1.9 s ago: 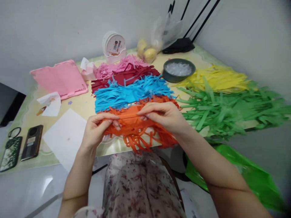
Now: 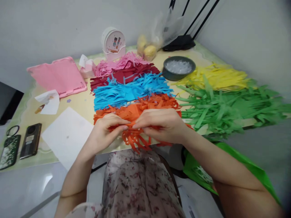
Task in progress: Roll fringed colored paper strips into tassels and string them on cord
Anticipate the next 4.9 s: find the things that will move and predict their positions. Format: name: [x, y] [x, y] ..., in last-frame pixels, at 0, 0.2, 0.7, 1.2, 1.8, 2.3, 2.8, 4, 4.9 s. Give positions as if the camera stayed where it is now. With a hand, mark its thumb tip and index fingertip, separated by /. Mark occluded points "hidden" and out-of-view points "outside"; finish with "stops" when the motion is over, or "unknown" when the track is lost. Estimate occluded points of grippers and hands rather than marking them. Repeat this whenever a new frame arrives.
orange fringed paper tassel: [130, 125] [129, 124] [121, 113] [125, 98] [121, 99] [119, 104] [122, 107] stops
left hand: [129, 126]/[133, 126] [125, 123]/[126, 124] [118, 116]/[122, 114] [111, 92]/[114, 93] [110, 95]/[112, 95] [113, 95]/[113, 98] [122, 102]/[121, 103] [128, 102]/[127, 104] [130, 104]/[125, 104]
right hand: [141, 126]/[132, 132] [142, 129]/[132, 131] [126, 122]/[124, 122] [118, 92]/[116, 95] [167, 68]/[169, 69] [169, 61]/[171, 59] [122, 102]/[123, 101] [127, 99]/[127, 102] [127, 100]/[128, 103]

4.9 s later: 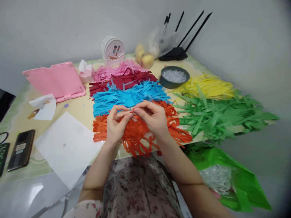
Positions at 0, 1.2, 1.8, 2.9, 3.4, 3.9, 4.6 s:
orange fringed paper tassel: [129, 118] [39, 113] [62, 108] stops
orange fringed paper tassel: hidden hidden hidden [140, 121] [121, 107] [62, 115] [131, 122]
left hand: [135, 113]/[128, 112] [59, 102]/[60, 100] [119, 104]/[120, 104] [134, 124]/[134, 122] [97, 108]/[94, 108] [87, 128]/[82, 128] [115, 120]/[113, 123]
right hand: [132, 109]/[132, 111] [137, 108]/[134, 110] [136, 103]/[136, 102] [144, 127]/[144, 127] [141, 122]/[136, 113] [146, 128]/[141, 116] [144, 118]/[149, 119]

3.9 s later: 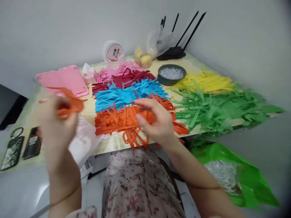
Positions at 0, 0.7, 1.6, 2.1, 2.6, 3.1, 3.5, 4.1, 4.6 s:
orange fringed paper tassel: [68, 103] [124, 111] [124, 109] [120, 110] [127, 108] [130, 111] [130, 111] [128, 111] [128, 112]
left hand: [88, 115]/[83, 114] [112, 110]/[110, 113] [112, 113]/[114, 107] [110, 109]/[112, 108] [123, 108]/[115, 112] [127, 112]/[122, 111] [123, 112]/[114, 116] [114, 112]/[115, 116] [117, 114]/[112, 119]
right hand: [137, 115]/[133, 105] [134, 106]/[138, 107] [146, 102]/[138, 111] [129, 103]/[128, 103] [134, 107]/[139, 107] [136, 109]/[145, 112] [137, 111]/[145, 111] [140, 110]/[141, 112] [138, 110]/[138, 112]

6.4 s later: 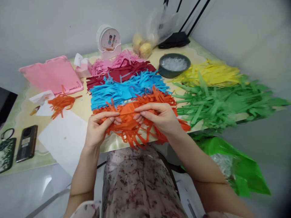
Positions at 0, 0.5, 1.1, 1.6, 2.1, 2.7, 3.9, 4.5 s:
orange fringed paper tassel: [126, 114] [125, 121] [126, 116] [121, 114] [112, 102] [123, 103] [126, 121] [125, 120]
left hand: [116, 117]/[117, 115] [114, 123]/[117, 123] [119, 121]/[127, 121] [117, 112]/[121, 111] [96, 93]/[99, 97] [112, 95]/[114, 99] [123, 115]/[123, 116] [123, 115]/[122, 115]
right hand: [138, 113]/[134, 112] [143, 121]/[136, 127] [133, 120]/[127, 118] [121, 116]/[119, 116] [150, 63]/[147, 67] [165, 53]/[164, 56] [124, 114]/[123, 113] [124, 114]/[125, 114]

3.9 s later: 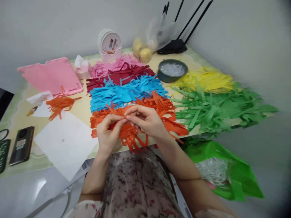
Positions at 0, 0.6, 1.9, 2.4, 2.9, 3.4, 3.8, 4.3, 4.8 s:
orange fringed paper tassel: [128, 125] [127, 124] [92, 136] [49, 138] stops
blue fringed paper strip: hidden hidden hidden hidden [129, 93] [132, 93] [132, 93] [132, 92] [131, 83]
left hand: [124, 119]/[124, 120] [124, 119]/[124, 119] [79, 128]/[78, 127] [72, 127]/[70, 129] [127, 101]/[130, 99] [130, 101]/[129, 95] [129, 101]/[128, 95] [129, 97]/[129, 94] [119, 78]/[120, 77]
right hand: [125, 118]/[125, 117] [126, 118]/[126, 118] [128, 120]/[126, 120] [136, 102]/[137, 104] [136, 98]/[135, 97] [136, 95]/[136, 95] [137, 95]/[135, 95] [136, 94]/[136, 93] [129, 99]/[124, 95]

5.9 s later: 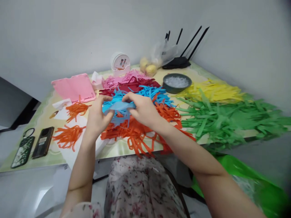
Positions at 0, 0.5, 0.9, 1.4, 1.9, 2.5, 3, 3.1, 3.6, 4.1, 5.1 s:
blue fringed paper strip: [119, 107] [127, 108] [126, 108] [126, 109] [128, 109] [130, 112] [130, 111] [130, 111] [131, 114] [128, 115] [128, 117]
left hand: [111, 109]/[112, 104] [111, 109]/[117, 105] [115, 115]/[119, 104] [123, 110]/[119, 112] [121, 109]/[113, 114] [120, 112]/[120, 111] [120, 114]/[118, 118] [122, 114]/[116, 117] [123, 116]/[117, 116] [119, 116]/[117, 119] [121, 119]/[121, 120]
right hand: [130, 107]/[121, 104] [147, 101]/[139, 102] [148, 100]/[138, 109] [132, 105]/[133, 106] [137, 108]/[143, 107] [142, 109]/[139, 109] [142, 109]/[142, 113] [140, 110]/[140, 111] [140, 112]/[141, 111] [141, 113]/[138, 117] [137, 116]/[135, 117]

